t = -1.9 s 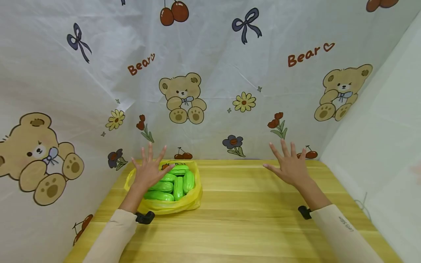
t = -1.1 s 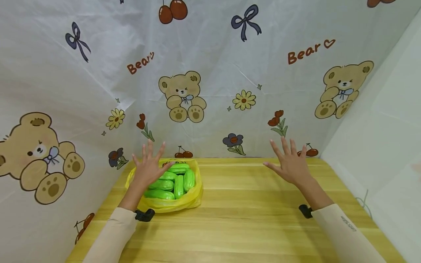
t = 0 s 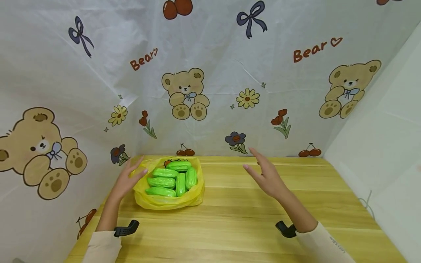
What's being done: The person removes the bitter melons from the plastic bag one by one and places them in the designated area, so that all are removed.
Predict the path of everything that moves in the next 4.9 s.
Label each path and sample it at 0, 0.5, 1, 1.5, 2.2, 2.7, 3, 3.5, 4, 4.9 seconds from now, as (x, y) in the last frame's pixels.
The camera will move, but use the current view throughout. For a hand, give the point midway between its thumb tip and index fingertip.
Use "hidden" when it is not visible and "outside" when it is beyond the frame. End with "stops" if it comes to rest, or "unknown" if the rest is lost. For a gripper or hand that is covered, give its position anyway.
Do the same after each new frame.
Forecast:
left hand: (145, 164) (147, 173) (146, 177) (147, 181) stops
right hand: (250, 157) (229, 164) (212, 168) (203, 173) (196, 173) (195, 176) stops

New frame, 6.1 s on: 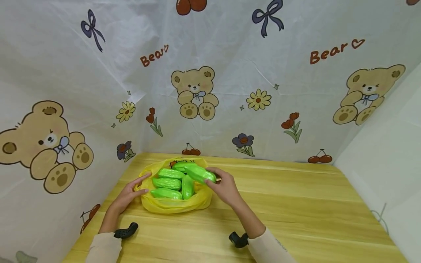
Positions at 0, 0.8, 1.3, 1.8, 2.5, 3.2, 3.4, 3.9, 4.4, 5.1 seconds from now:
green bitter melon: (201, 174) (210, 169) (214, 168) (218, 167) (226, 165) (235, 165) (237, 165) (245, 166) (248, 169) (249, 174)
right hand: (207, 175) (218, 170) (223, 169) (227, 167) (235, 165) (245, 165) (247, 165) (255, 166) (259, 169) (259, 174)

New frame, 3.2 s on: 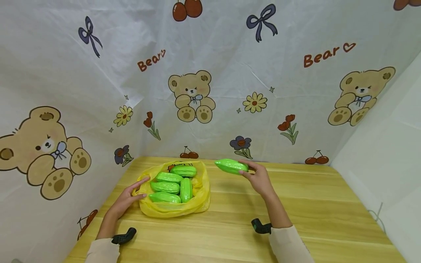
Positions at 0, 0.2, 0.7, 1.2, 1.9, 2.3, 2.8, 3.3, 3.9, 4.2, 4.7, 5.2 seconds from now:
green bitter melon: (232, 167) (234, 167) (243, 168) (246, 171) (246, 175) stops
right hand: (242, 167) (245, 167) (253, 168) (257, 171) (257, 175) (257, 177) (257, 176) (258, 176) (261, 169) (257, 166) (247, 163) (231, 167)

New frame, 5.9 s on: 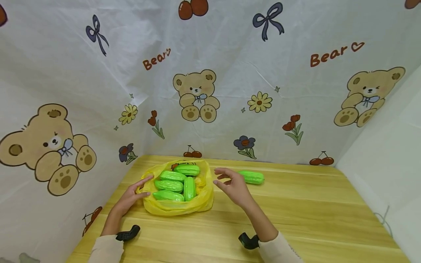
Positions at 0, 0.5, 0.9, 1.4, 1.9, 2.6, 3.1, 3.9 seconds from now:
right hand: (216, 177) (207, 185) (201, 187) (196, 185) (194, 188) (192, 189) stops

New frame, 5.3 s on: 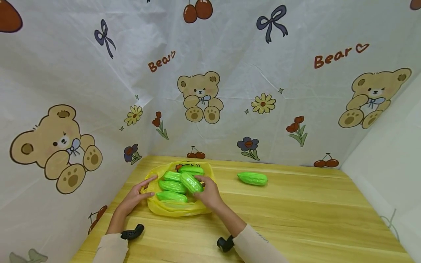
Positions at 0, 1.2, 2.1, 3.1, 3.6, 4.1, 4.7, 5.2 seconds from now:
green bitter melon: (192, 183) (201, 182) (215, 184) (227, 184) (233, 182) (239, 180) (247, 180) (253, 181)
right hand: (196, 186) (205, 184) (222, 185) (235, 185) (241, 182) (247, 181) (255, 180) (261, 181)

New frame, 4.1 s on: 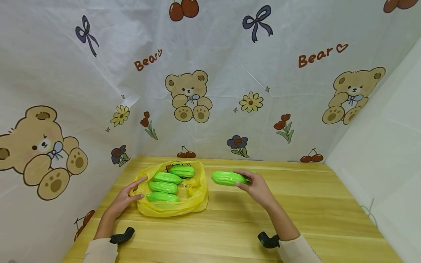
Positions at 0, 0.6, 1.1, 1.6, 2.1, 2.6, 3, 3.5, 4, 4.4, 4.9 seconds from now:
green bitter melon: (229, 178) (237, 178) (243, 178) (246, 180) (247, 182) stops
right hand: (237, 179) (245, 177) (251, 178) (254, 180) (255, 181) (256, 181) (256, 182) (256, 184) (257, 184) (258, 183) (260, 176)

